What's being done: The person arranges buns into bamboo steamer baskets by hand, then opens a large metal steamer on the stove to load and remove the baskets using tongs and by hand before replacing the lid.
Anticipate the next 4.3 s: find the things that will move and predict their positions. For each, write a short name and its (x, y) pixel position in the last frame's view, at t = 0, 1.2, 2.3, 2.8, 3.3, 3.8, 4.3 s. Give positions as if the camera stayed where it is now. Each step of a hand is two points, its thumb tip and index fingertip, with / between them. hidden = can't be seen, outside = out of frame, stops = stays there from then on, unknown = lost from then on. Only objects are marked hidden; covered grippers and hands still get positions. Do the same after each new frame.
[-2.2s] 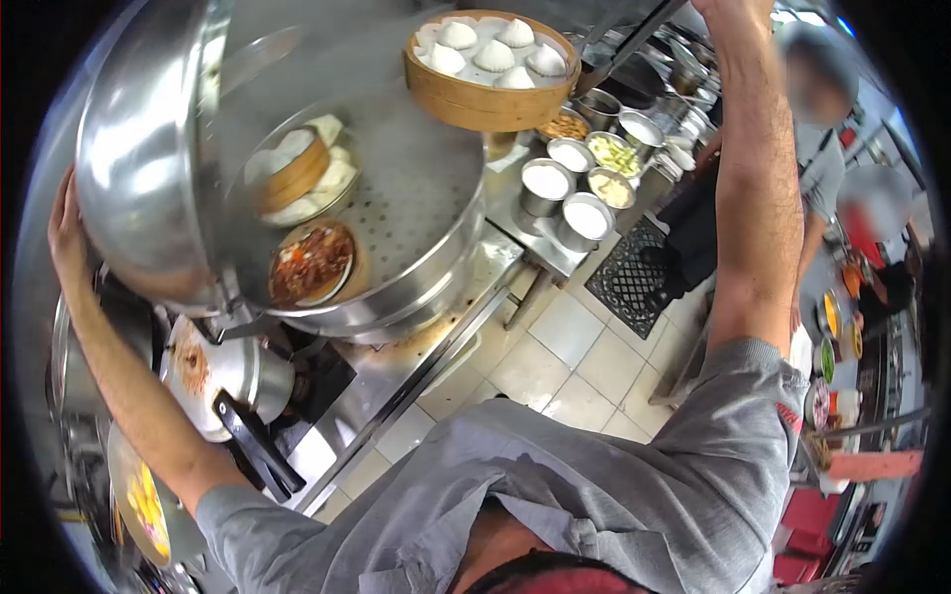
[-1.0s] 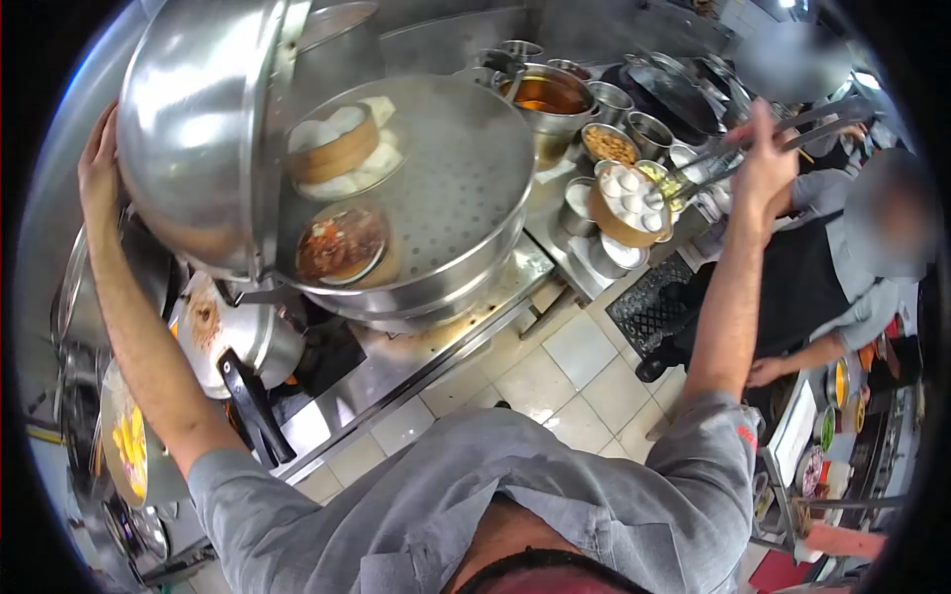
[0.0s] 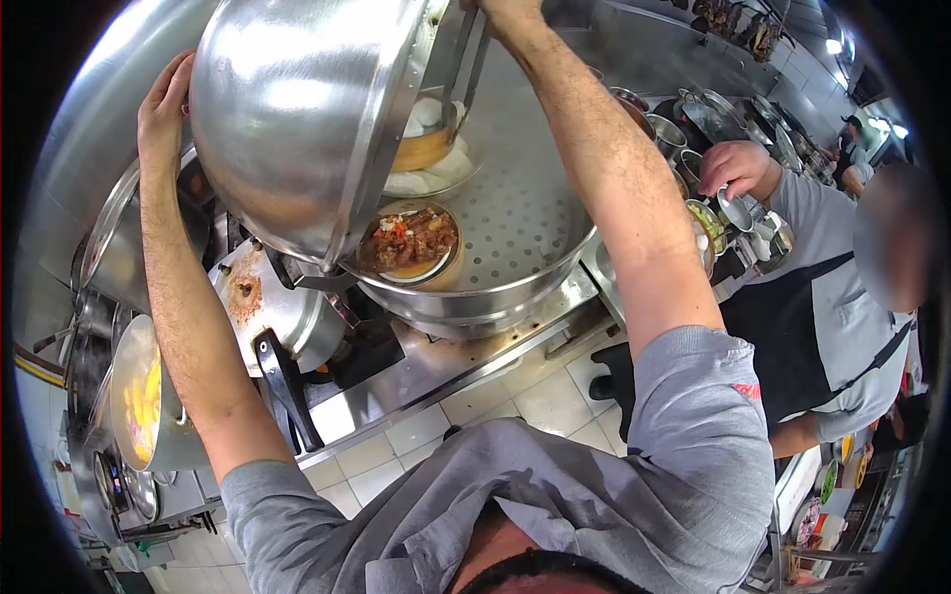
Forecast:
domed metal steamer lid: (309, 126) (300, 115) (277, 67) (256, 81) (254, 109) (295, 123) (319, 129)
long metal tongs: (461, 67) (614, 116) (795, 241) (771, 229) (809, 206) (768, 107) (632, 110)
bamboo basket of white buns: hidden hidden (698, 251) (691, 242) (707, 222) (629, 130) (502, 177)
small bamboo basket of three dumplings: (421, 134) (518, 211) (521, 205) (521, 205) (521, 205) (521, 205) hidden
left hand: (184, 62)/(194, 52) (191, 57)/(199, 45) (179, 77)/(188, 65) (168, 95)/(173, 85) (171, 79)/(177, 68) (184, 63)/(192, 51) (186, 63)/(193, 50)
right hand: outside (581, 64)/(598, 88) (785, 218)/(786, 227) (760, 209)/(762, 221) (803, 172)/(800, 182) unknown

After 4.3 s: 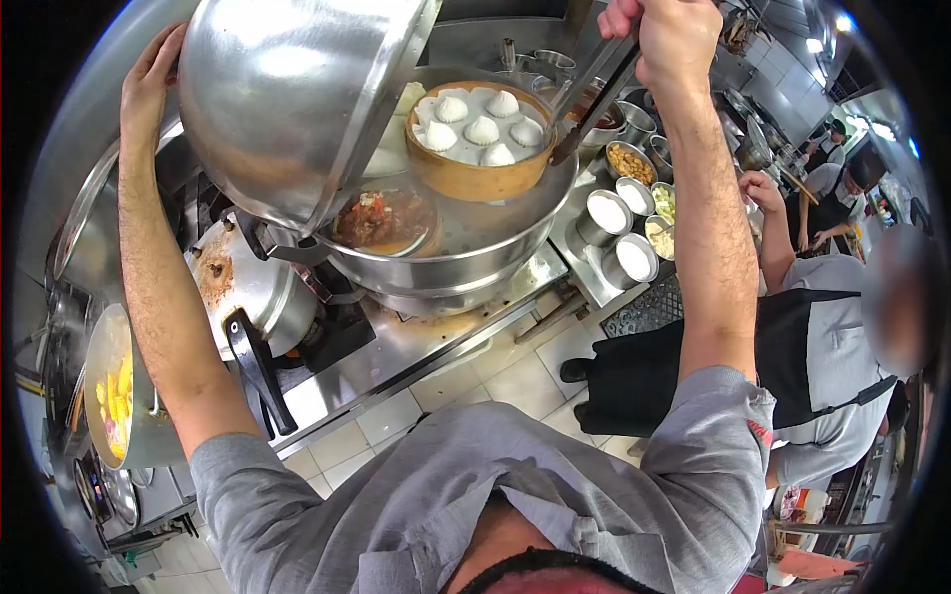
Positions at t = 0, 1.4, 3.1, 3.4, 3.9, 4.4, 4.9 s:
long metal tongs: (606, 77) (630, 75) hidden hidden hidden hidden hidden
left hand: (174, 33)/(181, 22) (197, 17)/(204, 6) outside outside outside outside outside
right hand: outside outside/(634, 21) unknown

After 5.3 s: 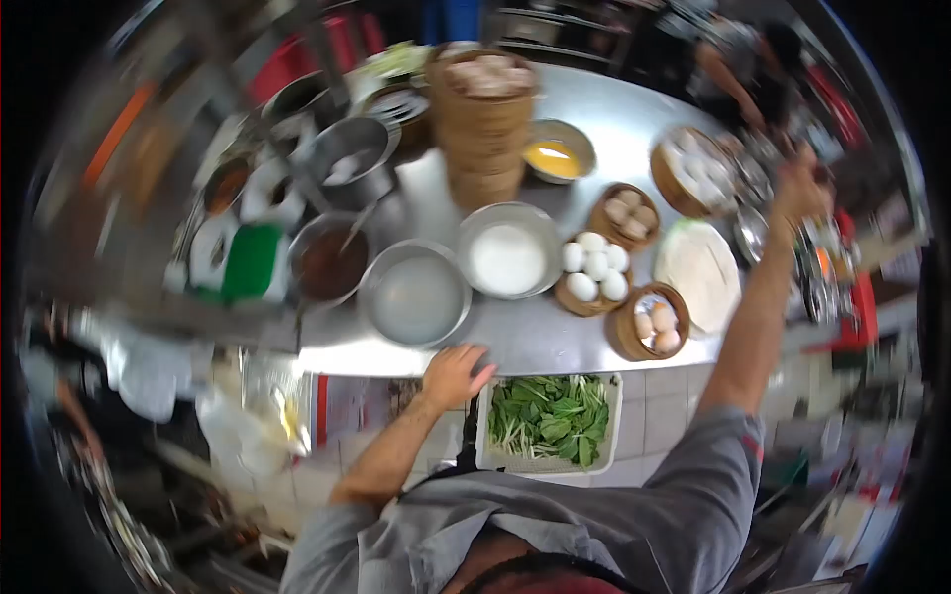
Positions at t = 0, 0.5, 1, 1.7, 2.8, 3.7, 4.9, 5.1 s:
long metal tongs: (788, 178) (736, 460) (140, 580) hidden hidden hidden hidden hidden
bamboo basket of white buns: (694, 171) (561, 323) (187, 485) hidden hidden hidden hidden hidden
left hand: (492, 369)/(484, 352) (242, 533)/(232, 512) unknown
right hand: (794, 153)/(806, 157) (872, 406)/(854, 417) unknown

